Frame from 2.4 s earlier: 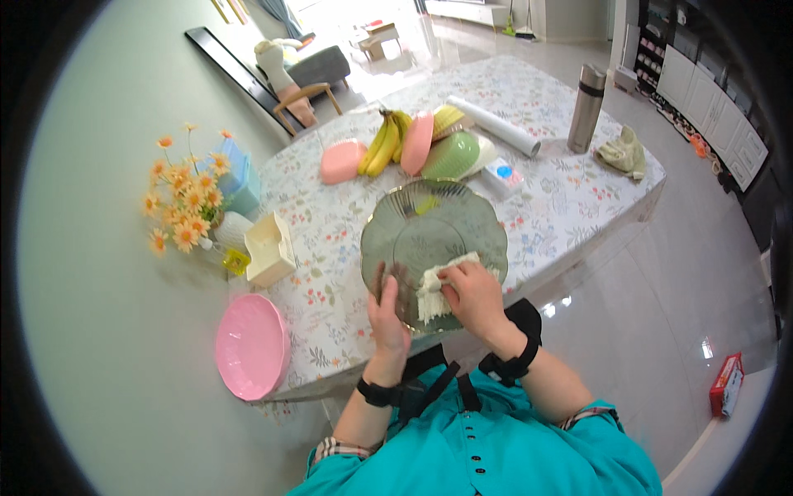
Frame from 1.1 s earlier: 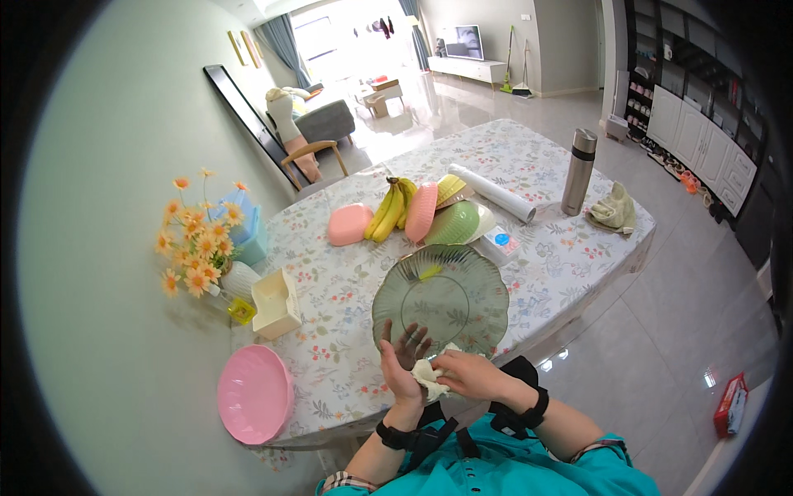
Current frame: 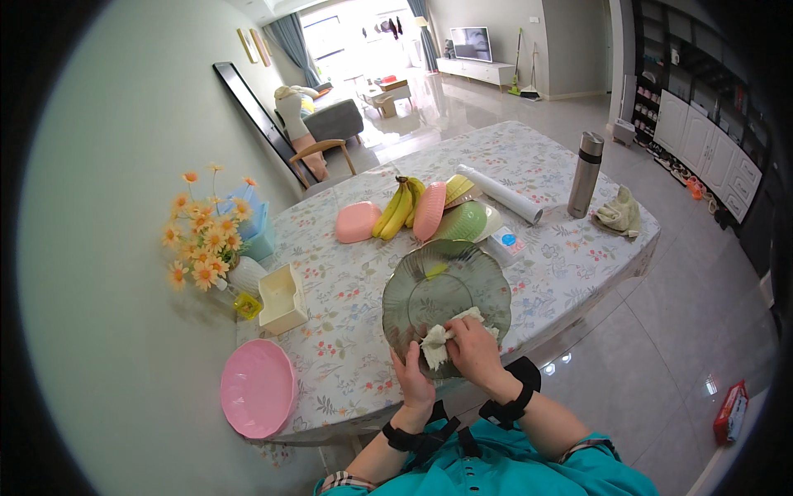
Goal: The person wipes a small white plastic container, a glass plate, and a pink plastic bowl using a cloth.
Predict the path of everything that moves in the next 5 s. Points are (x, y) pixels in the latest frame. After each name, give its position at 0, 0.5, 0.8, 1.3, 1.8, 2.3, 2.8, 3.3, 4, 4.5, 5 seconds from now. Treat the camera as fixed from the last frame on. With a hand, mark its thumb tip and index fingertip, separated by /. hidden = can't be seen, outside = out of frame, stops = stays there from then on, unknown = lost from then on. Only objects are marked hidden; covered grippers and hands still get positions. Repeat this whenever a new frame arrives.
green glass plate: (446, 304) (451, 303) (452, 303) (452, 303) (447, 304) (453, 301) (457, 301) (453, 299) (459, 294) stops
cream wiping cloth: (444, 340) (444, 375) (443, 347) (435, 362) (433, 368) (447, 342) (445, 366) (440, 362) (448, 337) (456, 346) (470, 369)
left hand: (408, 341)/(400, 322) (390, 331)/(403, 317) (399, 328)/(405, 313) (404, 330)/(407, 315) (395, 330)/(403, 317) (422, 338)/(408, 321) (400, 332)/(403, 316) (399, 331)/(403, 316) (421, 337)/(420, 320) (413, 333)/(419, 315) (414, 333)/(417, 316)
right hand: (451, 342)/(448, 329) (450, 379)/(448, 365) (444, 352)/(442, 340) (437, 371)/(436, 357) (439, 382)/(439, 368) (451, 345)/(453, 334) (447, 379)/(446, 363) (448, 372)/(448, 357) (455, 343)/(458, 332) (463, 348)/(467, 333) (474, 373)/(473, 359)

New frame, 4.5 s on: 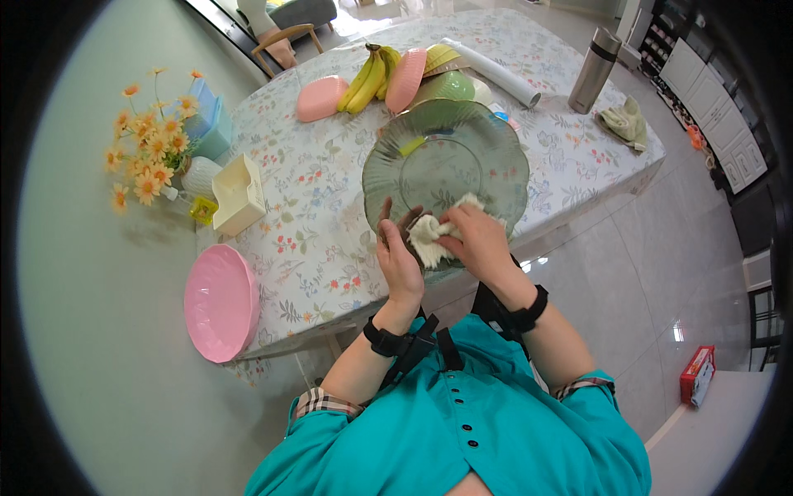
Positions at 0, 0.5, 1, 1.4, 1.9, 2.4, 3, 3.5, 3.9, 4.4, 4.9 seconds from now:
cream wiping cloth: (435, 236) (451, 265) (444, 212) (427, 213) (423, 212) (442, 244) (457, 247) (447, 209) (428, 244) (457, 209) (457, 236)
left hand: (382, 219)/(391, 198) (384, 219)/(388, 199) (379, 207)/(380, 189) (376, 213)/(382, 190) (362, 219)/(381, 191) (364, 219)/(382, 191) (364, 217)/(384, 191) (409, 215)/(394, 190) (372, 212)/(372, 187) (380, 205)/(377, 181) (379, 205)/(377, 179)
right hand: (443, 239)/(447, 221) (456, 270)/(455, 253) (453, 221)/(454, 203) (429, 231)/(438, 215) (428, 225)/(429, 209) (457, 255)/(451, 239) (469, 257)/(463, 244) (454, 217)/(454, 205) (441, 254)/(440, 236) (467, 215)/(461, 204) (468, 244)/(458, 236)

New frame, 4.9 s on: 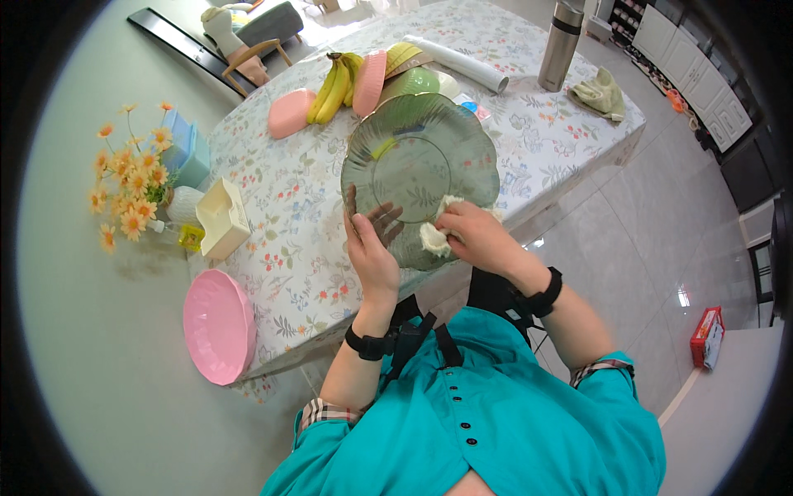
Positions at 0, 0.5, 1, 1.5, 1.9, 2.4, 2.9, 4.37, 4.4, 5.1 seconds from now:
green glass plate: (419, 177) (418, 176) (405, 181) (408, 187) (397, 172) (439, 183) (414, 197) (388, 196) (386, 197) (376, 203)
cream wiping cloth: (439, 232) (459, 220) (431, 193) (517, 189) (557, 192) (422, 172) (358, 169) (352, 174) (348, 160) (382, 175)
left hand: (353, 212)/(351, 186) (353, 208)/(349, 184) (350, 209)/(342, 191) (393, 229)/(353, 197) (418, 220)/(419, 212) (377, 208)/(380, 216) (340, 198)/(357, 214) (315, 171)/(317, 162) (319, 174)/(319, 165) (354, 190)/(313, 181)
right hand: (451, 239)/(440, 232) (473, 224)/(464, 218) (448, 193)/(446, 187) (535, 183)/(524, 166) (558, 195)/(562, 178) (411, 236)/(407, 195) (378, 177)/(364, 147) (374, 209)/(375, 191) (367, 197)/(368, 176) (398, 211)/(388, 186)

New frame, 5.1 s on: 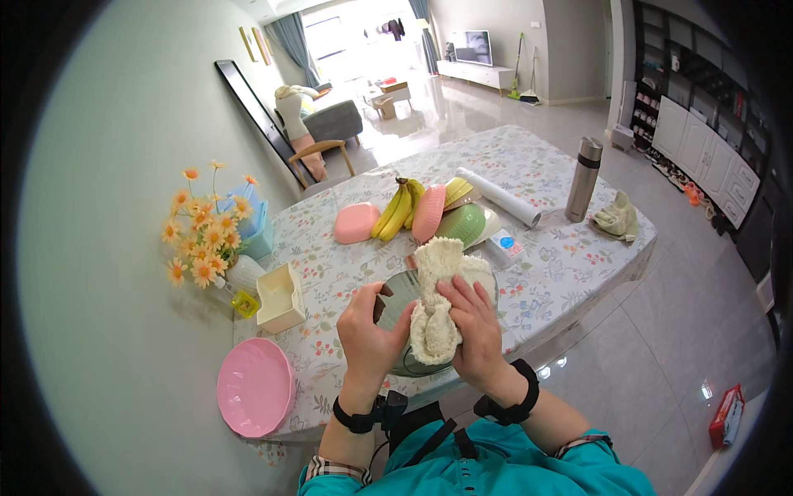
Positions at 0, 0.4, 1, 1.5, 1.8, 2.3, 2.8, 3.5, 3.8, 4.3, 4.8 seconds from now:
green glass plate: (431, 317) (430, 323) (435, 324) (434, 324) (418, 322) (410, 323) (410, 325) (393, 325) (389, 318) (382, 320) (383, 319)
cream wiping cloth: (440, 298) (432, 242) (444, 267) (441, 240) (448, 276) (456, 251) (460, 243) (398, 248) (450, 261) (380, 315) (396, 356)
left hand: (416, 305)/(385, 293) (422, 314)/(386, 298) (420, 298)/(398, 269) (409, 303)/(396, 279) (397, 301)/(373, 282) (391, 312)/(356, 290) (390, 331)/(345, 300) (373, 330)/(330, 309) (363, 325)/(326, 311) (342, 324)/(323, 316) (340, 321)/(322, 314)
right hand: (448, 325)/(445, 307) (446, 249)/(446, 245) (451, 302)/(451, 271) (453, 256)/(446, 247) (457, 303)/(456, 271) (462, 271)/(450, 263) (462, 251)/(451, 252) (415, 267)/(411, 253) (451, 274)/(442, 271) (372, 375)/(372, 336) (394, 395)/(386, 372)

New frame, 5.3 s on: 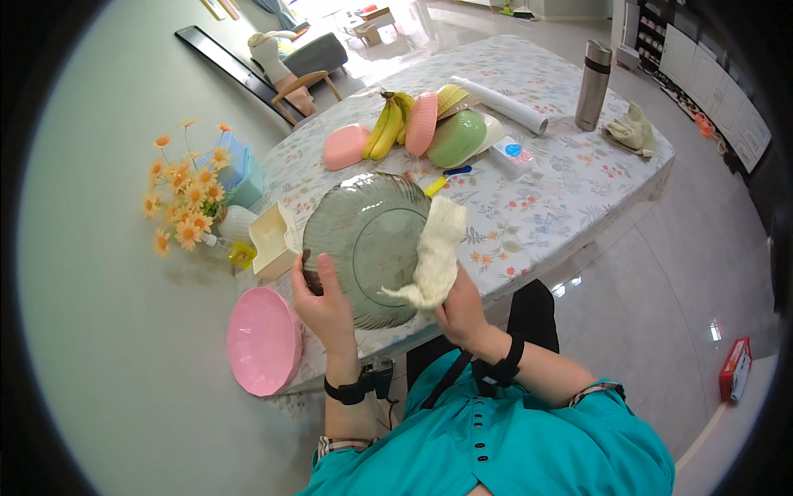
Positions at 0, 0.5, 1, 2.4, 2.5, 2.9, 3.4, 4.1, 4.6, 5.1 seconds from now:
green glass plate: (375, 249) (379, 258) (379, 251) (365, 259) (363, 259) (359, 267) (426, 237) (437, 255) (447, 244) (438, 246)
cream wiping cloth: (435, 254) (368, 196) (431, 177) (431, 213) (434, 201) (441, 237) (487, 242) (462, 223) (405, 244) (472, 237)
left hand: (322, 255)/(308, 252) (333, 264)/(308, 256) (332, 262)/(310, 255) (315, 282)/(301, 271) (310, 285)/(300, 274) (307, 306)/(314, 304) (439, 292)/(418, 285) (404, 291)/(369, 276) (398, 280)/(387, 262) (375, 276)/(369, 252)
right hand: (426, 294)/(420, 268) (377, 226)/(375, 197) (431, 191)/(426, 196) (426, 227)/(421, 214) (428, 218)/(417, 219) (434, 254)/(422, 256) (470, 248)/(468, 240) (467, 245)/(469, 213) (411, 286)/(408, 268) (473, 275)/(470, 262)

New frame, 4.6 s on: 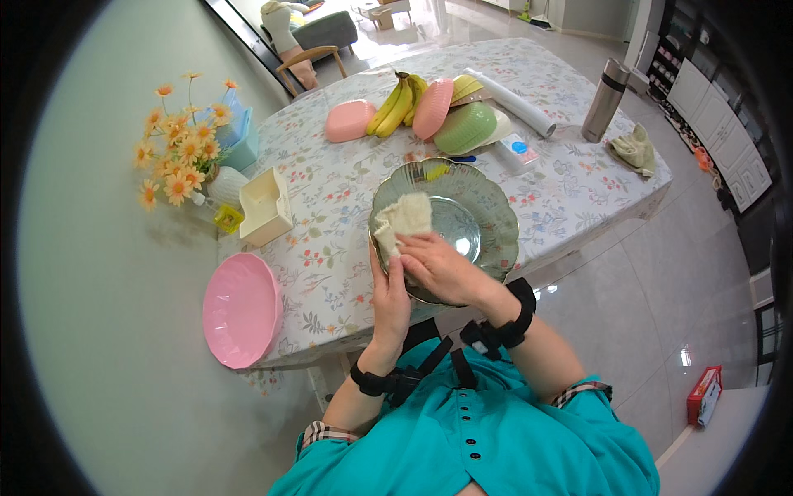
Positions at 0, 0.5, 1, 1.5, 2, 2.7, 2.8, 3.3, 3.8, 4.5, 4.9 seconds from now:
green glass plate: (444, 229) (435, 230) (448, 236) (444, 226) (433, 227) (340, 197) (332, 192) (330, 176) (332, 178) (340, 178) (340, 178)
cream wiping cloth: (403, 223) (470, 225) (444, 167) (417, 247) (467, 250) (487, 224) (497, 212) (505, 197) (496, 198) stops
bunch of bananas: (396, 104) (396, 104) (396, 104) (396, 104) (396, 104) (396, 104) (396, 104) (396, 104) (396, 104) (400, 105) (372, 89)
left hand: (392, 260)/(380, 240) (371, 252)/(364, 228) (405, 268)/(383, 229) (390, 260)/(370, 228) (374, 235)/(363, 213) (310, 238)/(319, 232) (303, 227)/(314, 223) (307, 203)/(314, 211) (341, 139)/(328, 145) (399, 88)/(396, 80) (354, 71)/(350, 67)
right hand: (405, 266)/(403, 249) (466, 263)/(465, 250) (440, 198)/(440, 182) (412, 299)/(415, 277) (484, 287)/(475, 273) (485, 241)/(493, 233) (495, 228)/(505, 219) (510, 209)/(518, 205) (505, 216)/(512, 207) stops

